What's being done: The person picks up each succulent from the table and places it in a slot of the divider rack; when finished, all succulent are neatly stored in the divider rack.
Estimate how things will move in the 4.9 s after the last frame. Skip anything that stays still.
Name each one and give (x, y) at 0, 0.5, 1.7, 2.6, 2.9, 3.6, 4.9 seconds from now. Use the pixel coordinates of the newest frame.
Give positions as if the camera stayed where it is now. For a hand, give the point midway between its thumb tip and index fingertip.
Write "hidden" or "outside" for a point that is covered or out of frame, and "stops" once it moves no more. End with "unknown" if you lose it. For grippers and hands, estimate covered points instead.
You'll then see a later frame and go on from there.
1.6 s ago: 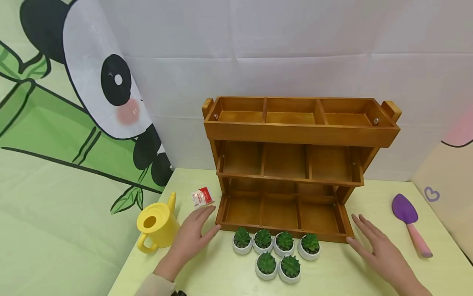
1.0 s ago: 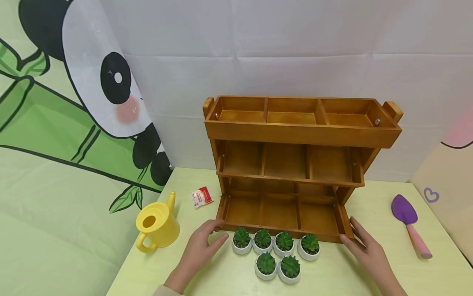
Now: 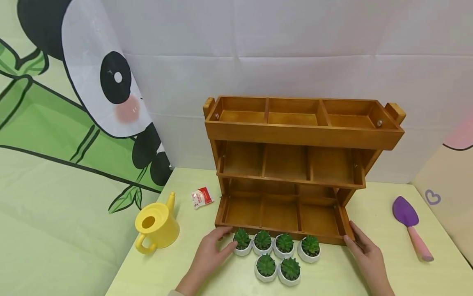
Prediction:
small succulent in white pot: (242, 242) (241, 242) (241, 242) (239, 235) (238, 225) (242, 206) (247, 206)
left hand: (229, 234) (236, 237) (236, 239) (234, 233) (233, 224) (236, 205) (241, 206)

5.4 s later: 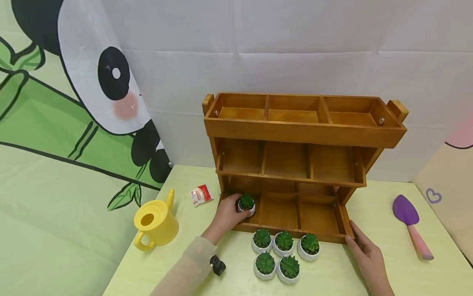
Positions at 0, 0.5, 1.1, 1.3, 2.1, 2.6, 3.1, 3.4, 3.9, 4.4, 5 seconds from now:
left hand: (240, 204) (240, 204) (233, 211) (232, 213) (241, 237) (245, 248) (251, 257) (254, 259) (258, 265) (262, 268) (263, 268)

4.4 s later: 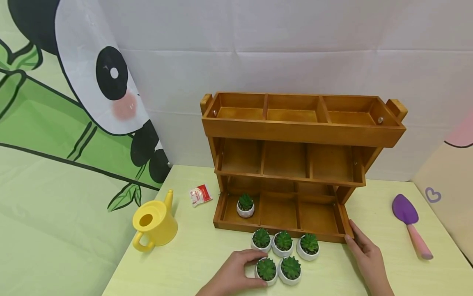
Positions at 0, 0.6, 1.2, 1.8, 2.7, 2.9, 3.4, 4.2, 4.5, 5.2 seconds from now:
small succulent in white pot: (266, 271) (266, 271) (265, 272) (267, 263) (277, 236) (278, 226) (282, 214) (283, 210) stops
left hand: (262, 268) (262, 268) (262, 269) (263, 260) (271, 235) (273, 225) (277, 213) (277, 209) stops

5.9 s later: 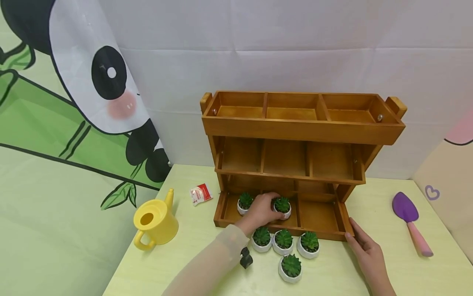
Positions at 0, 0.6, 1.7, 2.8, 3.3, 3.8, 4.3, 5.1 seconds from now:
small succulent in white pot: (262, 239) (262, 239) (262, 239) (262, 239) (261, 239) (261, 239) (260, 238) (263, 230)
left hand: (276, 205) (268, 208) (256, 230) (256, 238) (256, 237) (256, 237) (255, 236) (258, 228)

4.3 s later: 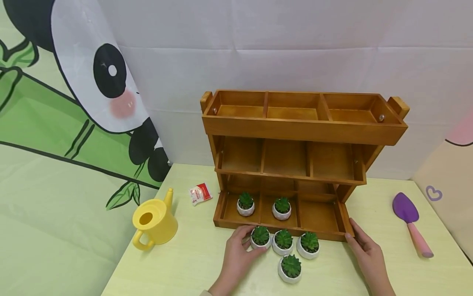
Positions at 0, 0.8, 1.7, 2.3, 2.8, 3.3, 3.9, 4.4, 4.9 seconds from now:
small succulent in white pot: (260, 238) (263, 230) (283, 212) (304, 209) (319, 208) (326, 211) stops
small succulent in white pot: (290, 268) (290, 268) (290, 268) (290, 268) (290, 268) (296, 267) (303, 267) stops
left hand: (255, 236) (258, 228) (277, 210) (298, 208) (312, 207) (319, 210) stops

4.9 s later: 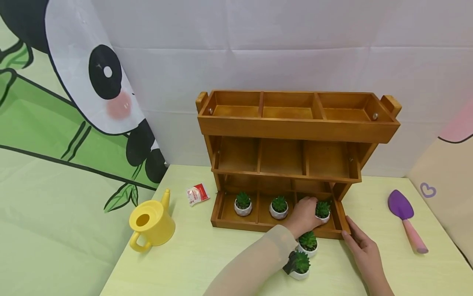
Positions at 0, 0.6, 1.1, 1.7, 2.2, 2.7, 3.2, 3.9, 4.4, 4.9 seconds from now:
left hand: (314, 211) (312, 208) (303, 213) (287, 223) (276, 231) (271, 236) (274, 238) stops

